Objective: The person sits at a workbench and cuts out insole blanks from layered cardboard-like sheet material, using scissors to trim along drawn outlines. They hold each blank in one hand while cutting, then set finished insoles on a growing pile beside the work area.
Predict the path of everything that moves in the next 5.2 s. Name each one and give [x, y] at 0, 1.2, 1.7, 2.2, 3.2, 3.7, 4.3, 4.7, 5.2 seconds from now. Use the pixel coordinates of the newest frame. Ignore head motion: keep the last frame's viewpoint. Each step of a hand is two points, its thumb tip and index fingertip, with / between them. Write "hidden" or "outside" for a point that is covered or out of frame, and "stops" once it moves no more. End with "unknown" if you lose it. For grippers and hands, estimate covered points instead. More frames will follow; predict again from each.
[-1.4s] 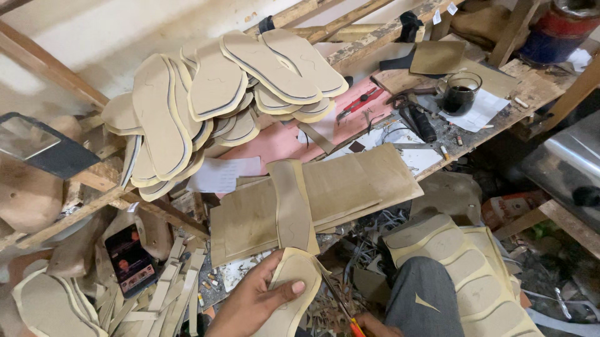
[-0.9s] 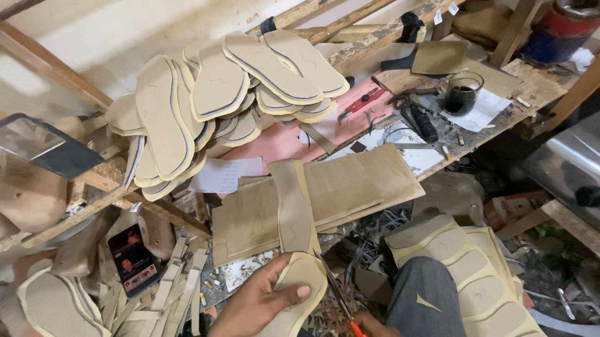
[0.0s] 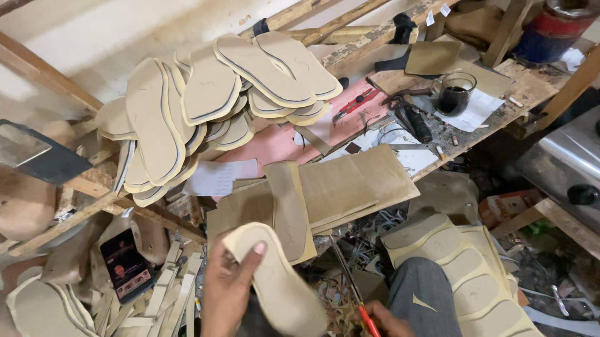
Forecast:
beige insole with yellow edge and squiggle mark: [277, 279] [247, 280] [259, 241] [263, 230] [305, 310] [291, 303] [224, 173] [153, 94] [167, 97]
scissors with red and yellow handles: [358, 298] [344, 305] [345, 306] [348, 309] [341, 312] [362, 292] [375, 294] [370, 300] [369, 299]
left hand: [259, 247]/[249, 233] [307, 273]/[295, 253] [304, 272]/[284, 245] [302, 271]/[286, 243] [302, 282]/[298, 260] [264, 270]/[247, 254] [224, 284]/[191, 263] [170, 172]/[152, 147] [177, 145]/[169, 130]
right hand: [358, 325]/[352, 312] [340, 323]/[330, 311] [347, 326]/[336, 318] [348, 327]/[341, 320] [335, 324]/[330, 310] [361, 313]/[360, 300] [371, 305]/[372, 302] [363, 306]/[365, 308] [356, 307]/[358, 305]

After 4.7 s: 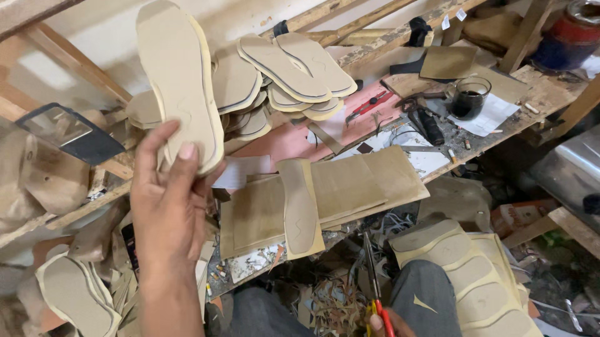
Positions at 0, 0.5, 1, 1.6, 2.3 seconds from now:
beige insole with yellow edge and squiggle mark: [182, 86] [193, 90] stops
scissors with red and yellow handles: [376, 298] [375, 296] [361, 245] [323, 179] [318, 180]
left hand: [195, 156]/[180, 134] [202, 133]/[195, 119] [221, 259]/[212, 249] [177, 247]/[114, 254] [167, 265]/[109, 269]
right hand: [369, 304]/[370, 307] [361, 304]/[364, 303] [366, 269]/[375, 247] [336, 194]/[338, 171] [215, 260]/[215, 237]

